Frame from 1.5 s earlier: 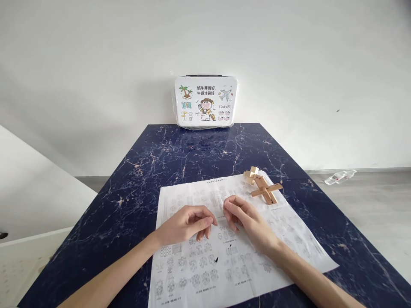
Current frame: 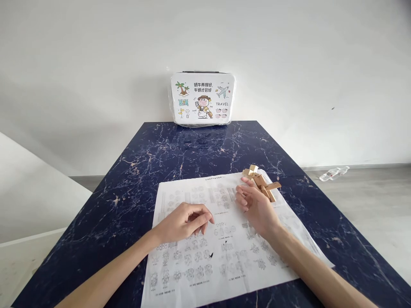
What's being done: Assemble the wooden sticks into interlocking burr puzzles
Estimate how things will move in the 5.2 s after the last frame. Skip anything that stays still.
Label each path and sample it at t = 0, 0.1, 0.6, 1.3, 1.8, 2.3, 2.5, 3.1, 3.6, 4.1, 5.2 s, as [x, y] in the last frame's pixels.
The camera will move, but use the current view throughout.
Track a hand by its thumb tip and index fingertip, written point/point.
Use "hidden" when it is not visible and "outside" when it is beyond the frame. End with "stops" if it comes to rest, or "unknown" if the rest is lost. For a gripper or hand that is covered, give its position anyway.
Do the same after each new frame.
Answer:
light wooden notched stick marked 1: [250, 173] [250, 173] [250, 173] [249, 171] [237, 178] [213, 210] [210, 221] [208, 212] [208, 214] stops
light wooden notched stick marked 2: [252, 171] [252, 171] [252, 171] [251, 169] [238, 175] [214, 209] [209, 217] [204, 207] [207, 212] [206, 214] [206, 217]
light wooden notched stick marked 3: [249, 173] [249, 173] [249, 173] [247, 171] [235, 178] [217, 211] [214, 220] [210, 210] [211, 211] [208, 216] [213, 216]
flat brown wooden slat with closed slot: [265, 189] [269, 189] [279, 193] stops
flat brown wooden slat with side notch: [267, 187] [271, 187] [281, 192] stops
flat brown wooden slat with side notch: [264, 187] [268, 187] [278, 193] stops
left hand: [213, 217]/[213, 229] [213, 217]/[213, 229] [213, 217]/[214, 228] [214, 216]/[214, 228] [212, 213]/[213, 223] [212, 226]/[214, 189] [213, 242]/[218, 204] [217, 231]/[211, 199] [218, 233]/[212, 199] [217, 237]/[213, 216] [207, 219]/[219, 214]
right hand: [240, 186]/[244, 181] [243, 185]/[250, 181] [250, 182]/[261, 173] [249, 180]/[255, 172] [241, 185]/[241, 180] [228, 203]/[225, 212] [224, 212]/[219, 220] [220, 215]/[218, 210] [217, 216]/[218, 215] [218, 222]/[217, 223] [217, 222]/[215, 216]

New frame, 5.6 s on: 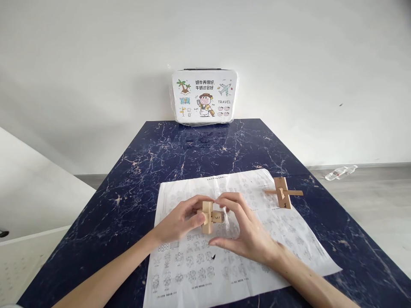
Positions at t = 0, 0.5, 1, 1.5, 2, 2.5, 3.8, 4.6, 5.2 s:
light wooden notched stick marked 1: [209, 217] [200, 196] [208, 214] [201, 200] [203, 211] [184, 197] [166, 192] stops
light wooden notched stick marked 2: [207, 218] [225, 205] [210, 215] [210, 215] [208, 211] hidden [163, 196] stops
light wooden notched stick marked 3: [216, 217] [223, 206] [211, 205] [222, 194] [213, 207] hidden [170, 186] stops
flat brown wooden slat with closed slot: [283, 192] [283, 192] [283, 192] [283, 192] [283, 192] [283, 192] [283, 192] [279, 188] [214, 203]
flat brown wooden slat with side notch: [284, 192] [284, 192] [284, 192] [284, 192] [284, 192] [284, 192] [284, 192] [288, 192] [216, 205]
flat brown wooden slat with side notch: [281, 193] [281, 193] [281, 193] [281, 193] [281, 193] [281, 193] [281, 193] [245, 198] [218, 201]
left hand: [208, 216]/[219, 205] [194, 191]/[204, 193] [215, 229]/[211, 197] [210, 210]/[203, 187] [216, 225]/[213, 195] [190, 196]/[188, 190] [211, 227]/[215, 231] [211, 229]/[216, 232] [216, 233]/[203, 187]
right hand: [209, 240]/[213, 205] [220, 215]/[223, 191] [220, 211]/[215, 200] [228, 199]/[226, 201] [220, 213]/[213, 213] [223, 210]/[218, 212] [256, 181]/[251, 186] [275, 192]/[272, 191] [224, 199]/[235, 220]

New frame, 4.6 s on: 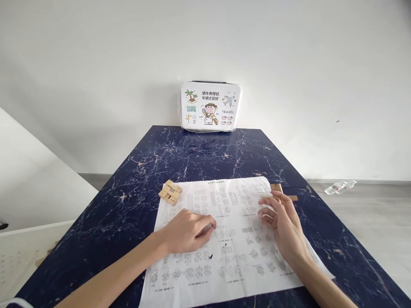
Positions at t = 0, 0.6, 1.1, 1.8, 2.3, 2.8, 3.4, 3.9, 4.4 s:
flat brown wooden slat with closed slot: [277, 193] [216, 204] [206, 209] [208, 210] [207, 213] [207, 213] [208, 217] [210, 215] [204, 205]
flat brown wooden slat with side notch: [285, 198] [218, 205] [208, 210] [211, 212] [210, 214] [207, 213] [207, 215] [207, 211] [203, 201]
flat brown wooden slat with side notch: [244, 201] [218, 202] [210, 205] [212, 208] [212, 210] [202, 214] [202, 219] [214, 217] [224, 204]
left hand: [212, 229]/[215, 232] [216, 232]/[206, 188] [215, 235]/[211, 192] [217, 239]/[213, 195] [217, 241]/[212, 198] [216, 237]/[212, 191] [217, 240]/[214, 192] [214, 225]/[215, 195] [209, 216]/[203, 185]
right hand: [273, 197]/[271, 196] [225, 200]/[235, 221] [220, 207]/[219, 222] [219, 208]/[215, 210] [218, 209]/[214, 213] [220, 219]/[214, 211] [220, 224]/[215, 217] [210, 235]/[219, 200] [219, 214]/[223, 192]

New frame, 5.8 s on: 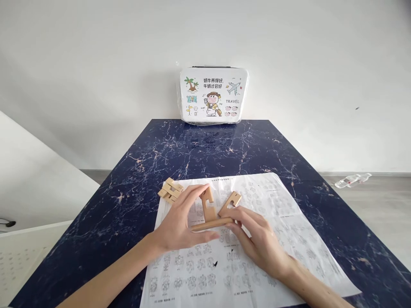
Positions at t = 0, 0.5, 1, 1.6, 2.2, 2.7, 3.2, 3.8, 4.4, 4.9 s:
flat brown wooden slat with closed slot: [213, 224] [210, 236] [205, 252] [243, 212] [224, 206] [217, 207] [215, 207] [204, 202] [205, 196] [204, 187]
flat brown wooden slat with side notch: [209, 206] [204, 217] [195, 205] [205, 212] [204, 213] [198, 198] [193, 211] [185, 216] hidden hidden
flat brown wooden slat with side notch: [229, 205] [229, 205] [229, 205] [229, 205] [212, 205] [201, 196] [199, 197] [194, 198] [196, 194] [196, 186]
left hand: [219, 238]/[211, 185] [205, 203]/[211, 203] [193, 191]/[200, 189] [203, 204]/[208, 192] [219, 229]/[215, 198] [211, 211]/[216, 195] [187, 191]/[188, 195] [185, 196]/[192, 183] [216, 210]/[212, 188] [214, 197]/[208, 181]
right hand: [231, 221]/[223, 223] [227, 229]/[222, 236] [225, 241]/[218, 245] [245, 193]/[246, 197] [233, 207]/[226, 194] [230, 216]/[218, 199] [222, 229]/[211, 205] [225, 221]/[209, 208] [224, 221]/[209, 207] [226, 220]/[213, 204]

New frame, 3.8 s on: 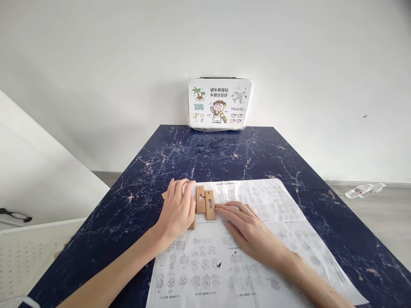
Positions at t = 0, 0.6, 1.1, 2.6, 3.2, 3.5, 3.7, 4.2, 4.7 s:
light wooden notched stick marked 2: [171, 198] [171, 198] [171, 198] [171, 198] [164, 202] [163, 197] stops
flat brown wooden slat with closed slot: [210, 204] [211, 199] [210, 190] [202, 189] stops
flat brown wooden slat with side notch: [191, 216] hidden hidden [183, 194] stops
flat brown wooden slat with side notch: [200, 199] [203, 196] [202, 188] [192, 189] [193, 193] stops
left hand: [193, 197]/[199, 185] [222, 212]/[217, 190] [220, 199]/[214, 184] [210, 208]/[211, 190] [181, 212]/[179, 179] [179, 202]/[176, 180] stops

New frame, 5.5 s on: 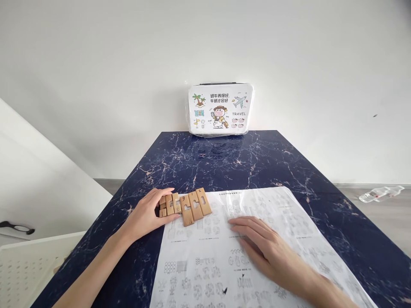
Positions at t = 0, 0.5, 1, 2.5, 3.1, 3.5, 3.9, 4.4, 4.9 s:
light wooden notched stick marked 1: [170, 204] [174, 203] [242, 242] [228, 232] [228, 234] [229, 236] [232, 243] stops
light wooden notched stick marked 2: [163, 207] [168, 206] [237, 247] [242, 244] stops
light wooden notched stick marked 3: [177, 204] [182, 201] [252, 241] [257, 225] [239, 231] [234, 237] stops
left hand: [177, 214]/[174, 191] [185, 213]/[179, 189] [261, 269]/[252, 221] [227, 250]/[227, 215] [229, 253]/[225, 215] [230, 257]/[225, 215] [233, 269]/[228, 221] [233, 268]/[228, 221] [235, 270]/[231, 232]
right hand: [244, 240]/[229, 233] [245, 238]/[230, 232] [257, 215]/[251, 219] [261, 215]/[258, 232] [246, 236]/[241, 229] [251, 243]/[237, 230] [250, 247]/[239, 237] [251, 245]/[239, 237] [250, 243]/[240, 235]

